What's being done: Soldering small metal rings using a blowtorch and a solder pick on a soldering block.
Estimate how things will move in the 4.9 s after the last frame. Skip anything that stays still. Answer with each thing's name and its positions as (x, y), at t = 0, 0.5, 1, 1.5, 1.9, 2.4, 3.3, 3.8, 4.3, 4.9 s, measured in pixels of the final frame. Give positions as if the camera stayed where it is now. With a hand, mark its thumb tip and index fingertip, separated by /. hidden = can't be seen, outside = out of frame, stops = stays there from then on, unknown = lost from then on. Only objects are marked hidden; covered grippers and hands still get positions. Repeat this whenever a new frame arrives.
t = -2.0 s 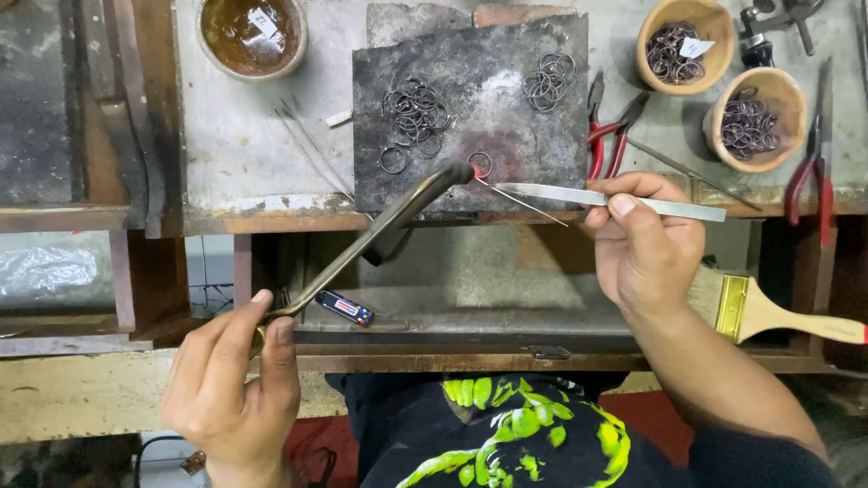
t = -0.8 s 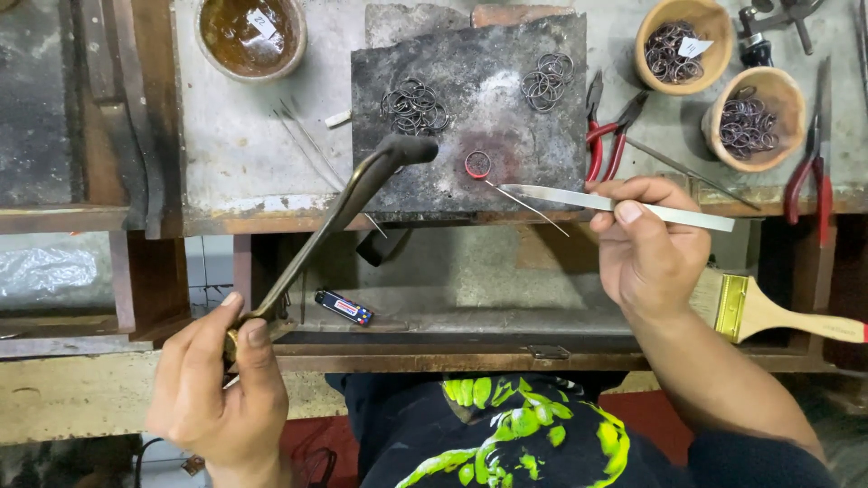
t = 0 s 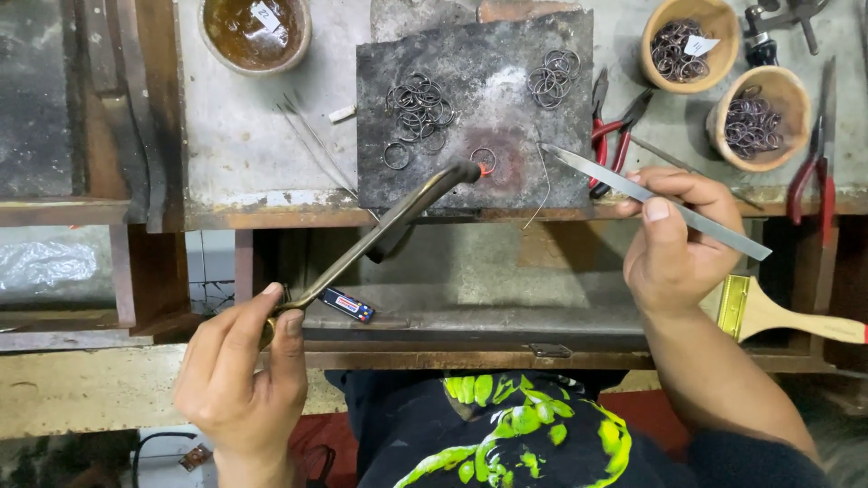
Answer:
brass blowtorch: (372, 240) (352, 237) (375, 241) (252, 226) (255, 232) (274, 232) (376, 241) (303, 226) (298, 225) (262, 218)
steel tweezers: (654, 201) (658, 204) (655, 209) (619, 199) (621, 194) (616, 172) (619, 193) (662, 212) (704, 168) (672, 199)
small metal ring: (483, 161) (483, 161) (483, 161) (483, 161) (486, 158) (491, 155) (494, 191) (525, 216) hidden hidden
left hand: (291, 312)/(273, 293) (275, 313)/(257, 293) (296, 312)/(277, 292) (194, 342)/(180, 316) (197, 345)/(182, 318) (212, 339)/(197, 312) (285, 323)/(267, 300) (233, 328)/(214, 308) (231, 328)/(214, 308) (200, 329)/(182, 307)
right hand: (656, 201)/(658, 184) (661, 208)/(659, 187) (670, 215)/(663, 198) (614, 203)/(618, 187) (623, 190)/(616, 188) (631, 166)/(622, 160) (651, 190)/(638, 185) (692, 227)/(676, 210) (714, 163)/(709, 157) (663, 190)/(669, 179)

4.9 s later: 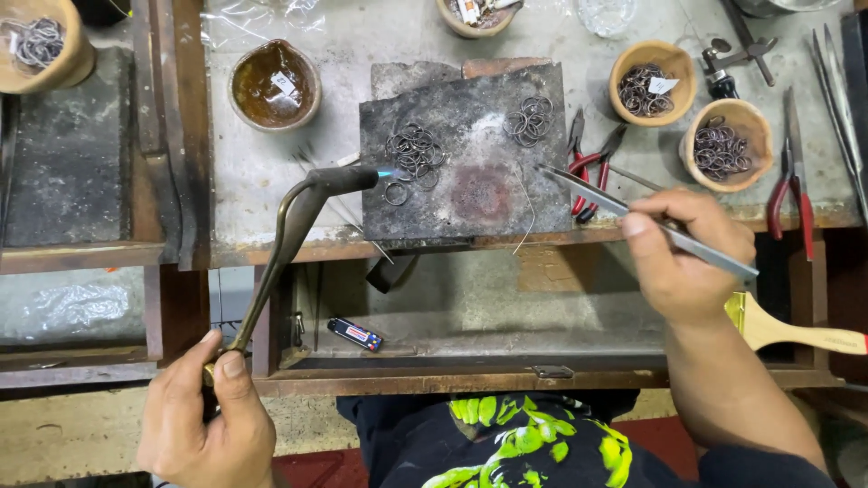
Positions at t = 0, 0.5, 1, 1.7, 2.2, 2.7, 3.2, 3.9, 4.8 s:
brass blowtorch: (281, 253) (271, 263) (291, 261) (367, 267) (362, 265) (369, 266) (364, 261) (381, 267) (379, 262)
steel tweezers: (646, 221) (555, 210) (552, 213) (612, 255) (603, 241) (604, 232) (618, 253) (613, 211) (600, 223)
thin solder wire: (532, 209) (532, 209) (532, 209) (532, 209) (532, 209) (532, 209) (532, 209) (532, 241) (519, 261)
small metal ring: hidden (435, 158) (435, 160) (479, 199) stops
left hand: (227, 353)/(210, 335) (213, 360)/(198, 345) (229, 357)/(215, 339) (296, 338)/(281, 321) (292, 339)/(276, 321) (299, 337)/(284, 322) (295, 337)/(280, 321) (309, 337)/(294, 320) (320, 327)/(298, 320)
right hand: (636, 213)/(641, 203) (534, 212)/(545, 198) (532, 213)/(538, 201) (596, 256)/(598, 240) (586, 241)/(588, 227) (586, 227)/(587, 212) (602, 242)/(603, 235) (616, 207)/(610, 201) (603, 220)/(613, 211)

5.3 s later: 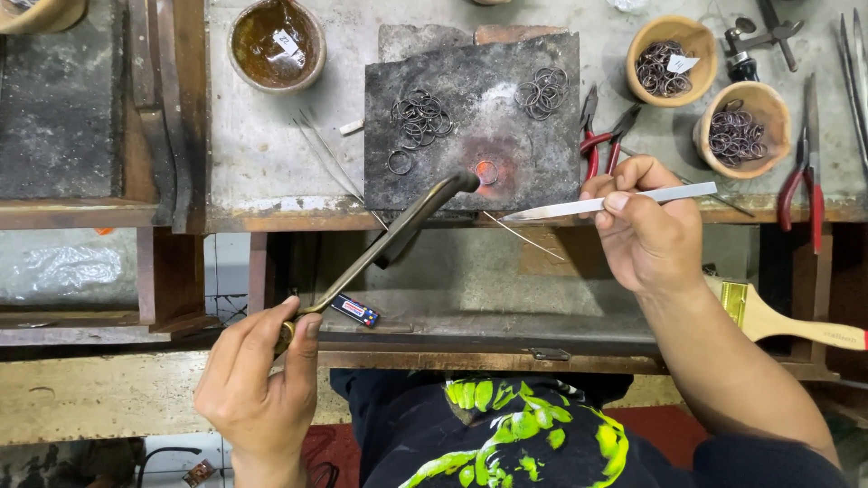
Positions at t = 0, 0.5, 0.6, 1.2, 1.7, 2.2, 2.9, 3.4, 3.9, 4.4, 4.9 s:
brass blowtorch: (380, 247) (388, 244) (385, 243) (391, 226) (381, 231) (381, 242) (368, 238) (382, 243) (390, 241) (357, 236) (355, 233)
steel tweezers: (608, 203) (608, 203) (607, 204) (607, 202) (607, 203) (610, 191) (607, 188) (607, 188) (609, 188) (642, 186) (657, 215)
thin solder wire: (522, 237) (521, 236) (521, 237) (521, 235) (521, 235) (520, 219) (516, 211) (520, 211) (520, 208) (542, 194) (533, 172)
left hand: (313, 314)/(293, 307) (324, 312)/(302, 300) (317, 311)/(297, 299) (328, 288)/(308, 278) (318, 300)/(294, 288) (307, 312)/(294, 297) (299, 313)/(284, 294) (311, 311)/(296, 293) (320, 306)/(305, 289) (290, 316)/(277, 295) (286, 315)/(273, 296)
right hand: (610, 198)/(625, 195) (610, 201)/(623, 193) (609, 200)/(624, 194) (609, 199)/(624, 193) (610, 198)/(625, 192) (611, 186)/(625, 178) (611, 182)/(622, 176) (610, 181)/(621, 177) (611, 182)/(622, 175) (641, 182)/(659, 178) (662, 211)/(661, 202)

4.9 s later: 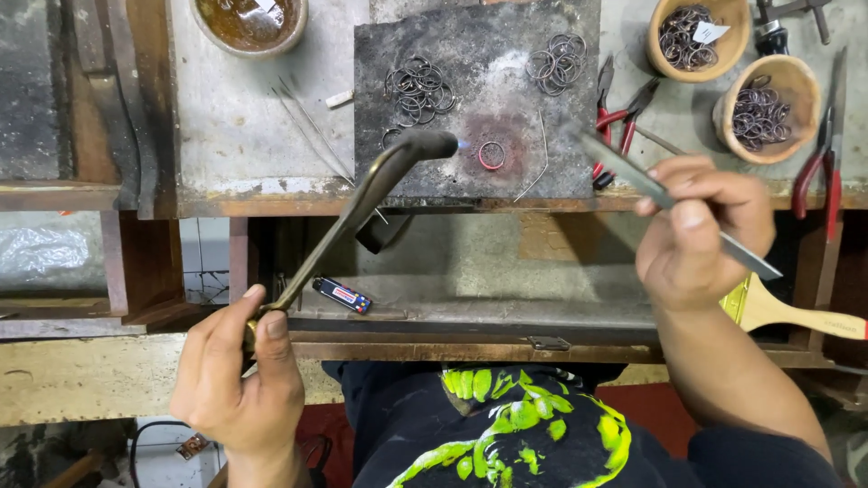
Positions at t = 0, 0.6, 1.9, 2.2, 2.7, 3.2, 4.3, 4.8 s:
brass blowtorch: (345, 222) (361, 237) (382, 237) stops
steel tweezers: (678, 206) (607, 236) (595, 234) stops
left hand: (270, 316)/(255, 293) (284, 320)/(267, 297) (301, 310)/(286, 293) (304, 309)/(289, 292) (303, 309)/(288, 291) (305, 309)/(290, 292) (309, 304)/(294, 288) (304, 308)/(287, 290)
right hand: (685, 203)/(682, 192) (605, 245)/(624, 235) (593, 245)/(612, 235) stops

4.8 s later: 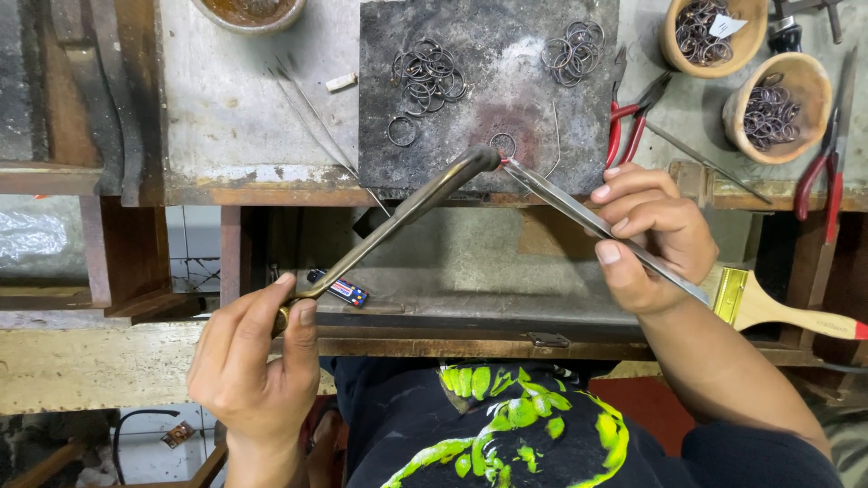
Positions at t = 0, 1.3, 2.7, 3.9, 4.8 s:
brass blowtorch: (387, 228) (387, 228) (387, 228) (340, 234) (273, 281)
steel tweezers: (606, 230) (608, 229) (606, 229) (732, 219) (612, 166)
left hand: (305, 302)/(286, 283) (304, 303)/(286, 284) (305, 302)/(287, 282) (267, 323)/(253, 303) (223, 395)/(206, 362)
right hand: (603, 242)/(626, 230) (608, 242)/(628, 232) (607, 243)/(627, 230) (733, 210)/(742, 205) (613, 180)/(622, 161)

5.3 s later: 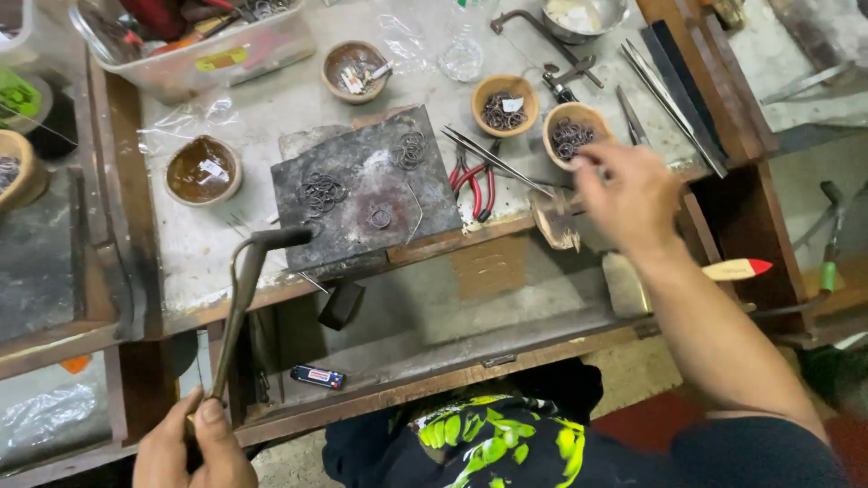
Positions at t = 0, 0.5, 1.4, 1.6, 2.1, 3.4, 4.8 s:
brass blowtorch: (239, 309) (130, 286) (232, 254) (255, 252) (293, 272) (263, 245) (329, 252)
steel tweezers: (499, 163) (499, 163) (499, 163) (499, 163) (499, 163) (543, 146) (549, 128)
black printed lighter: (317, 377) (317, 377) (336, 322) (365, 318) (379, 241) (402, 306) (402, 306)
left hand: (210, 397)/(197, 389) (133, 388)/(128, 384) (205, 349)/(189, 338) (210, 351)/(195, 337) (232, 357)/(213, 346) (207, 330)/(190, 321) (270, 312)/(253, 299)
right hand: (582, 161)/(580, 149) (557, 287)/(539, 269) (357, 328)/(356, 323) (378, 325)/(376, 315) (408, 204)/(371, 249) (564, 171)/(578, 149) (540, 118)/(546, 116)

